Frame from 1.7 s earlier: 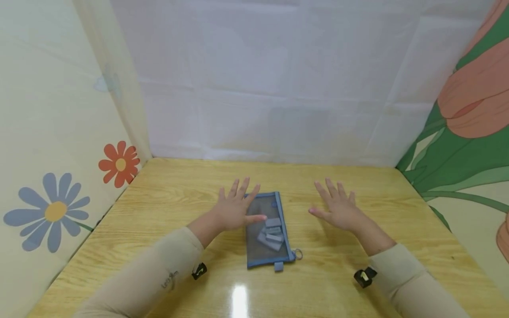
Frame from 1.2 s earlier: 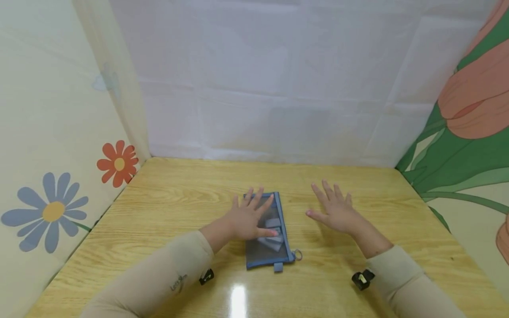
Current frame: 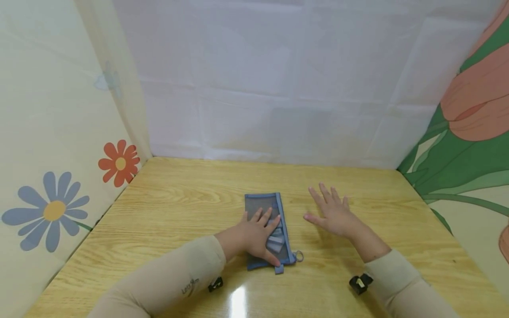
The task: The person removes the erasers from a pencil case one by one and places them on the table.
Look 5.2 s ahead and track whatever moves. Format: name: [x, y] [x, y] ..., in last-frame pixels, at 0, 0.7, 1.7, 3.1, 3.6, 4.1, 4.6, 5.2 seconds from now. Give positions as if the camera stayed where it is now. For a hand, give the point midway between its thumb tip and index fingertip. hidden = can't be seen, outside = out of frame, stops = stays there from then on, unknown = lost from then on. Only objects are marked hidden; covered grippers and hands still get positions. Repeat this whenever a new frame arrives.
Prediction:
right hand: [299, 201] [295, 203] [281, 218] [282, 247] [282, 247] [280, 249] [279, 247] [279, 239]

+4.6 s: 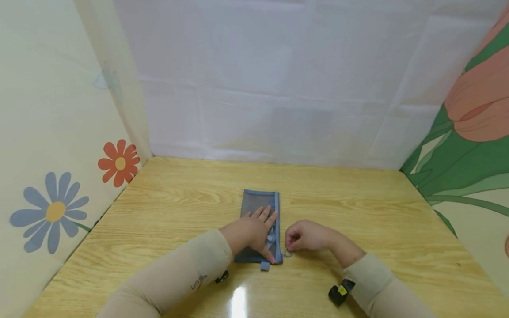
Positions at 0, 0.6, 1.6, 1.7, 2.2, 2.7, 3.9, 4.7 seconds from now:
right hand: [280, 249] [280, 241] [280, 226] [280, 225] [279, 221] [280, 216] [279, 208] [281, 201]

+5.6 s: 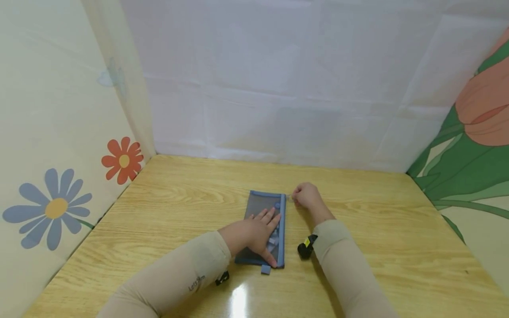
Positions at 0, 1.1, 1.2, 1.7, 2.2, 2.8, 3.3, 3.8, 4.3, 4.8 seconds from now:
right hand: [285, 198] [286, 198] [286, 198] [293, 198] [296, 199] [294, 199] [298, 201] [292, 210] [281, 215] [277, 216]

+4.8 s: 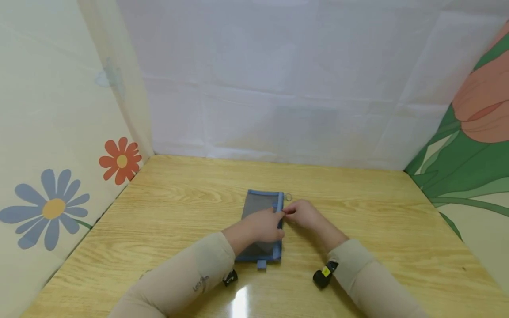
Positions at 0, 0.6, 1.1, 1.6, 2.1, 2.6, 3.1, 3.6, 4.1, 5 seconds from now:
left hand: [276, 221] [265, 229] [254, 223] [246, 220] [249, 208] [246, 206] [241, 207] [238, 211] stops
right hand: [274, 215] [272, 215] [273, 215] [273, 216] [273, 216] [275, 215] [272, 220] [271, 221] [269, 219] [263, 221]

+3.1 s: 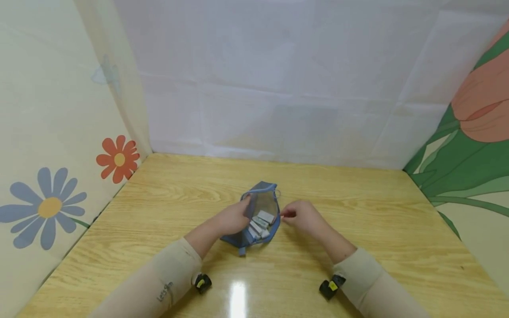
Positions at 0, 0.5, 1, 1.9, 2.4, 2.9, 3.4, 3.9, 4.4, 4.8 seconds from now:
white eraser: [266, 216] [266, 216] [266, 216] [266, 216] [266, 216] [266, 216] [267, 215] [274, 204] [292, 199] [303, 199]
right hand: [272, 219] [270, 220] [269, 219] [263, 220] [262, 221] [262, 222] [263, 219] [272, 208] [289, 202] [300, 201]

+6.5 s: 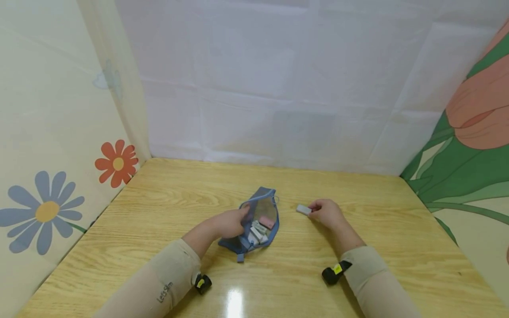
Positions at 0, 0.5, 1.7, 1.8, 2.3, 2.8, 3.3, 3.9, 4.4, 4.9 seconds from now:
white eraser with green sleeve: [260, 227] [260, 227] [260, 227] [260, 227] [260, 227] [259, 226] [260, 226] [271, 215] [292, 201] [306, 198]
right hand: [300, 212] [300, 210] [268, 216] [265, 219] [257, 229] [255, 233] [256, 227] [268, 218] [288, 204] [303, 201]

